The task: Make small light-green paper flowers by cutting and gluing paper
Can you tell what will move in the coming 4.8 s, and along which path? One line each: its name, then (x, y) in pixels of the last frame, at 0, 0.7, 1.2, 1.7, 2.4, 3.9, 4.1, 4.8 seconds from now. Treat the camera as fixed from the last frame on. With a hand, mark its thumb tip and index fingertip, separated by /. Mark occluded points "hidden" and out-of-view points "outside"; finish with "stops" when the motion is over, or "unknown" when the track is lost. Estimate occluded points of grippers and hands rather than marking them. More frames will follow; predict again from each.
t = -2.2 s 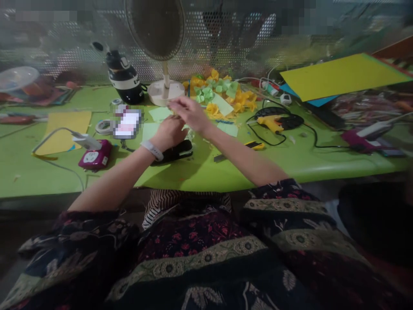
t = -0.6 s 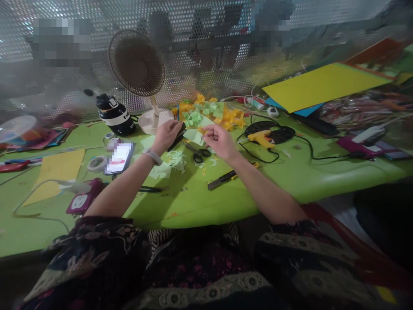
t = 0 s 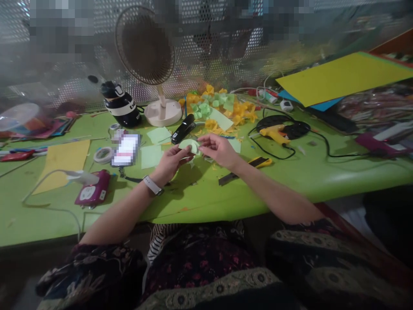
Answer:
light-green paper flower: (191, 147) (190, 148) (190, 147) (192, 149) (195, 155) (196, 157) (196, 157) (196, 149)
left hand: (192, 147)/(190, 149) (193, 148)/(192, 150) (193, 148)/(191, 149) (193, 149)/(192, 153) (196, 150)/(193, 159) (203, 168)/(197, 165) (202, 170)/(195, 164) (199, 158)/(193, 145)
right hand: (197, 149)/(197, 143) (197, 150)/(198, 146) (196, 150)/(198, 146) (197, 155)/(196, 148) (198, 154)/(196, 156) (196, 155)/(195, 151) (197, 153)/(195, 149) (201, 147)/(199, 142)

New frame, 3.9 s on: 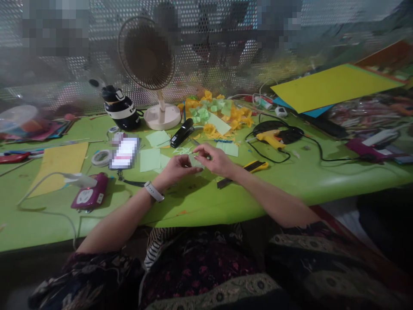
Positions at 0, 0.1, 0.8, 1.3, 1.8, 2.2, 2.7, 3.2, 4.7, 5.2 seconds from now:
light-green paper flower: (195, 160) (195, 160) (195, 153) (195, 151) (195, 152) (195, 152) (193, 153) (194, 154) (189, 153) (194, 152)
left hand: (202, 171)/(196, 168) (201, 173)/(194, 167) (198, 161)/(193, 148) (191, 156)/(190, 149) (191, 156)/(191, 149) (192, 158)/(192, 150) (192, 155)/(188, 145) (193, 157)/(190, 146) (186, 153)/(184, 144) (185, 151)/(189, 145)
right hand: (195, 158)/(194, 155) (196, 156)/(194, 153) (200, 150)/(198, 146) (199, 152)/(198, 146) (200, 152)/(198, 146) (200, 153)/(197, 147) (200, 153)/(194, 149) (201, 154)/(194, 151) (193, 163)/(187, 148) (202, 148)/(198, 147)

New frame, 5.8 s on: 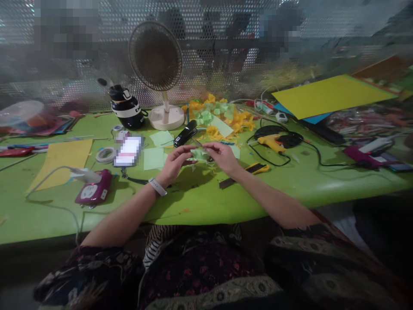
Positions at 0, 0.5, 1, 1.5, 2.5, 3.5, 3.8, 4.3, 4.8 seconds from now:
left hand: (193, 154)/(195, 149) (199, 160)/(199, 153) (194, 154)/(193, 150) (194, 154)/(194, 150) (189, 149)/(192, 145) (192, 159)/(198, 155) (192, 160)/(197, 157) (191, 159)/(193, 158) (195, 166)/(200, 152)
right hand: (205, 149)/(201, 148) (203, 152)/(199, 149) (206, 149)/(202, 146) (206, 150)/(202, 148) (205, 152)/(201, 153) (205, 155)/(198, 155) (204, 156)/(198, 156) (203, 160)/(198, 161) (203, 159)/(199, 163)

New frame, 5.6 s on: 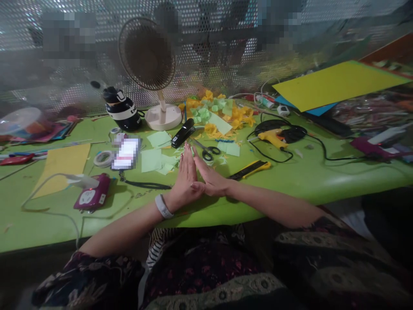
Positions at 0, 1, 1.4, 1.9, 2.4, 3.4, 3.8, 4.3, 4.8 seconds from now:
left hand: (204, 179)/(192, 149) (191, 157)/(193, 146) (192, 155)/(191, 156) (192, 154)/(189, 157) (193, 156)/(192, 150) (192, 154)/(188, 151) (194, 154)/(189, 156) (193, 153)/(185, 159) (163, 145)/(157, 148)
right hand: (190, 188)/(189, 144) (199, 158)/(190, 151) (200, 154)/(196, 154) (197, 154)/(195, 149) (198, 155)/(196, 152) (200, 155)/(198, 151) (201, 155)/(199, 150) (201, 153)/(201, 153) (204, 148)/(204, 150)

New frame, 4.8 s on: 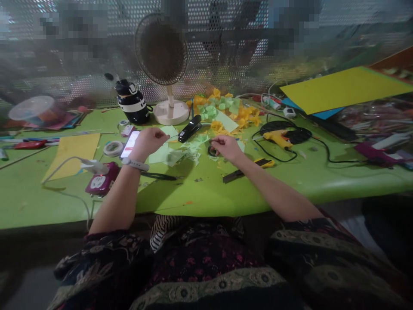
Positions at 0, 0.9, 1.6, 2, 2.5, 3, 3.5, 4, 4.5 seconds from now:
light-green paper flower: (201, 141) (196, 149) stops
black-handled scissors: (211, 149) (210, 145) (210, 145) (211, 146) (213, 146) (213, 147) (214, 147) (215, 141) (205, 151)
light-green paper square: (160, 153) (172, 154) (173, 147) (178, 138) (184, 137) (182, 139) (183, 141) (182, 137) (180, 130)
left hand: (171, 138)/(165, 140) (180, 158)/(175, 152) (181, 152)/(175, 152) (184, 140)/(184, 139) (186, 141)/(182, 133) (187, 140)/(180, 137) (191, 143)/(184, 142) (190, 141)/(182, 141) (187, 136)/(178, 138)
right hand: (210, 144)/(210, 146) (213, 152)/(217, 147) (214, 152)/(218, 149) (216, 153)/(220, 155) (219, 155)/(223, 154) (219, 155)/(222, 155) (219, 154)/(222, 154) (214, 146)/(217, 143) (198, 159)/(208, 156)

